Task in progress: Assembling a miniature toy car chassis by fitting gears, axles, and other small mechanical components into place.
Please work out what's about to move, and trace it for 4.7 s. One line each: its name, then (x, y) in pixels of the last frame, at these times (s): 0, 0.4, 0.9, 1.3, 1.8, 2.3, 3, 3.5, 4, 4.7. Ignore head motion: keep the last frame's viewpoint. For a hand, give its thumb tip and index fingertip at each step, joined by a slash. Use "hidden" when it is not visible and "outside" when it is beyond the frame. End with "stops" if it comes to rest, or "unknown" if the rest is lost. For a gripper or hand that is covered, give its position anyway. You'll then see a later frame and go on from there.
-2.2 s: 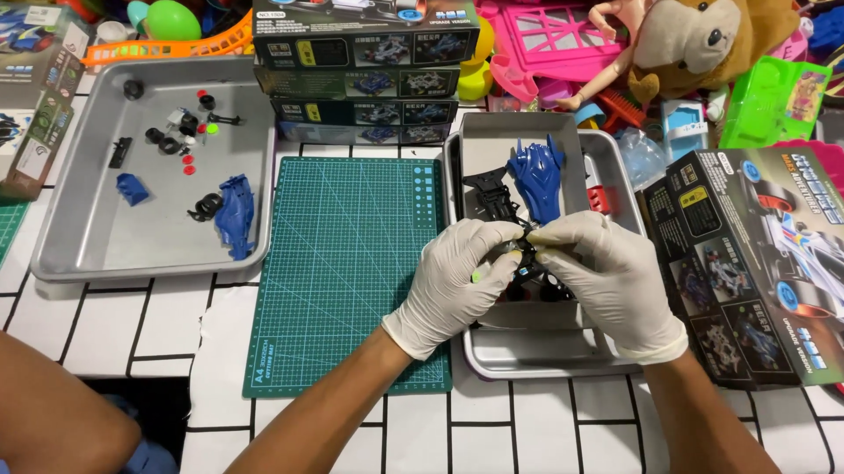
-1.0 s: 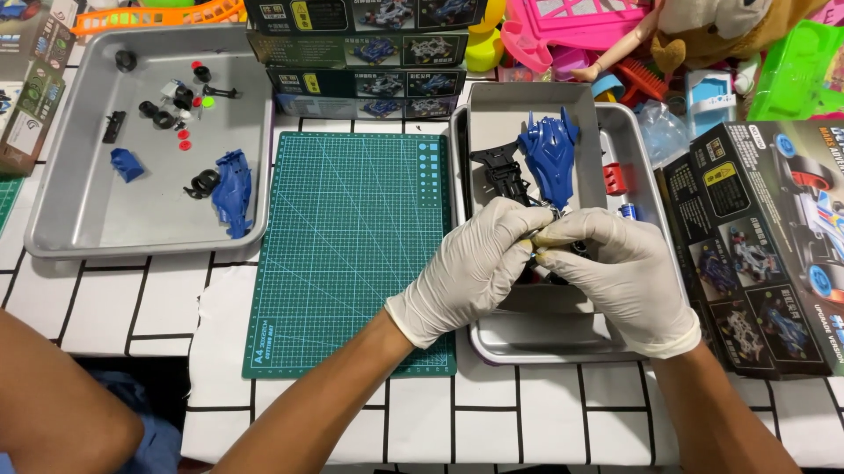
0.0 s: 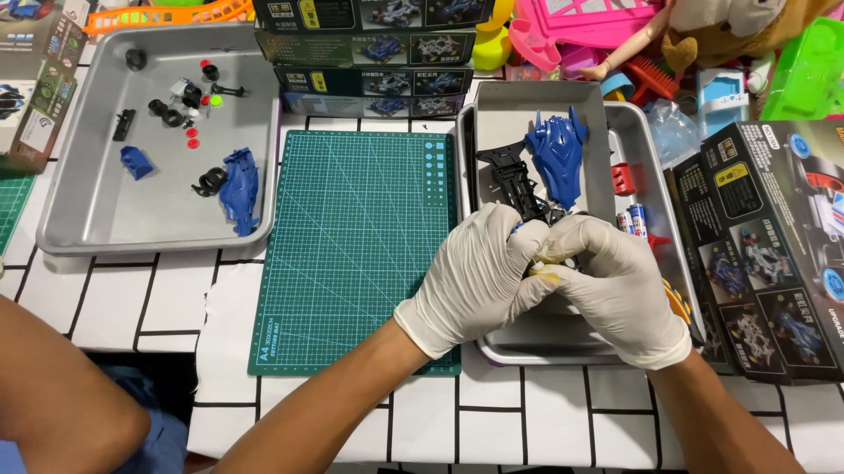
black toy car chassis: (514, 182) (514, 182) (514, 182) (514, 182) (514, 182) (514, 182) (519, 197) (524, 191) (510, 173) (539, 188)
small motor with blue housing: (533, 255) (534, 255) (535, 253) (537, 253) (539, 253) (549, 243) hidden hidden (592, 208) (581, 217)
left hand: (556, 274)/(537, 245) (561, 272)/(524, 250) (565, 275)/(524, 252) (567, 273)/(527, 255) (573, 269)/(536, 246) (533, 247)/(553, 218) (489, 208)/(476, 217) (508, 226)/(493, 223) (482, 192)/(479, 199) (510, 211)/(499, 221)
right hand: (530, 275)/(547, 263) (532, 270)/(547, 262) (529, 267)/(545, 263) (528, 265)/(546, 261) (524, 267)/(544, 262) (559, 244)/(566, 230) (546, 250)/(537, 240) (549, 256)/(549, 246) (585, 226)/(588, 176) (581, 232)/(590, 200)

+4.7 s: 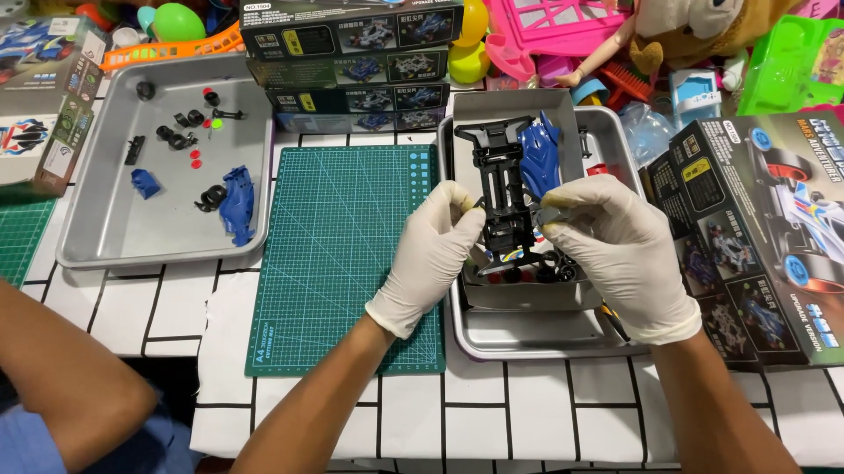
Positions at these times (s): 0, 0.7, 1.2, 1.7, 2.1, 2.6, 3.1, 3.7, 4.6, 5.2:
small motor with blue housing: (545, 216) (539, 219) (525, 240) (524, 242) (525, 240) (529, 238) (522, 243) (522, 243) stops
left hand: (481, 214)/(470, 223) (491, 221)/(478, 226) (502, 232)/(486, 235) (509, 234)/(490, 237) (511, 234)/(489, 236) (510, 233)/(490, 237) (508, 232)/(492, 236) (514, 229)/(491, 230) (514, 238)/(493, 237) (510, 231)/(487, 229)
right hand: (545, 230)/(551, 200) (543, 233)/(552, 209) (528, 241)/(533, 220) (533, 229)/(535, 224) (533, 232)/(531, 224) (530, 245)/(530, 221) (527, 250)/(523, 220) (523, 242)/(522, 219) (518, 251)/(512, 228) (541, 224)/(558, 165)

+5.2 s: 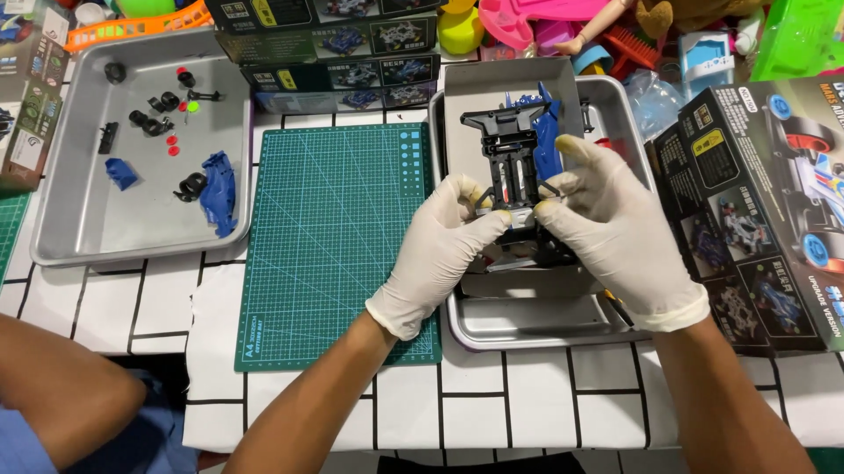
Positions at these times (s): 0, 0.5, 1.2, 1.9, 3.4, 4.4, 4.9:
black toy car chassis: (514, 180) (537, 181) (512, 181) (457, 151) (468, 162) (460, 153) (428, 150)
small motor with blue housing: (521, 219) (527, 216) (514, 221) (459, 195) (459, 202) hidden hidden
colorful sticker sheet: hidden hidden hidden (501, 235) (461, 245) (463, 244) (469, 239)
left hand: (508, 213)/(483, 211) (499, 203)/(509, 201) (519, 227)/(511, 182) (478, 191)/(457, 148) (482, 194)/(467, 159) (473, 197)/(461, 160) (431, 176)/(404, 139)
right hand: (541, 204)/(559, 140) (537, 212)/(542, 161) (525, 223)/(530, 170) (542, 219)/(529, 192) (528, 220)/(541, 206) (554, 193)/(555, 185) (540, 245)/(547, 235)

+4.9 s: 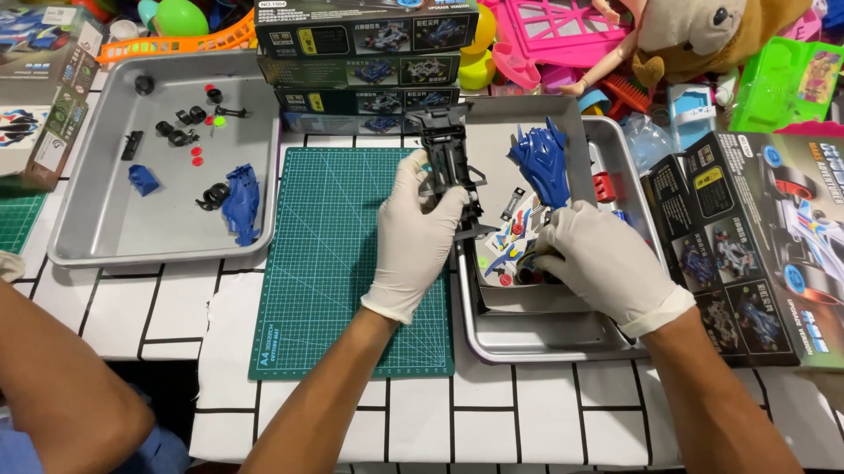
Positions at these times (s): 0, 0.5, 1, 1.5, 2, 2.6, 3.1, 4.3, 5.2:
black toy car chassis: (447, 169) (398, 178) (394, 228) stops
small motor with blue housing: hidden (399, 203) (383, 249) stops
colorful sticker sheet: (512, 238) (505, 261) stops
left hand: (452, 192)/(427, 157) (400, 192)/(375, 164) (395, 209)/(379, 217) (488, 224)/(489, 221) (480, 220)/(482, 219) (488, 226)/(490, 230) (508, 229)/(502, 206) (494, 224)/(490, 201) (493, 228)/(492, 208)
right hand: (545, 261)/(552, 253) (523, 244)/(520, 227) (486, 261)/(492, 242) (489, 228)/(493, 210) (495, 222)/(501, 194) (508, 216)/(502, 209) (505, 218)/(505, 200) (510, 212)/(496, 211) (508, 222)/(505, 212)

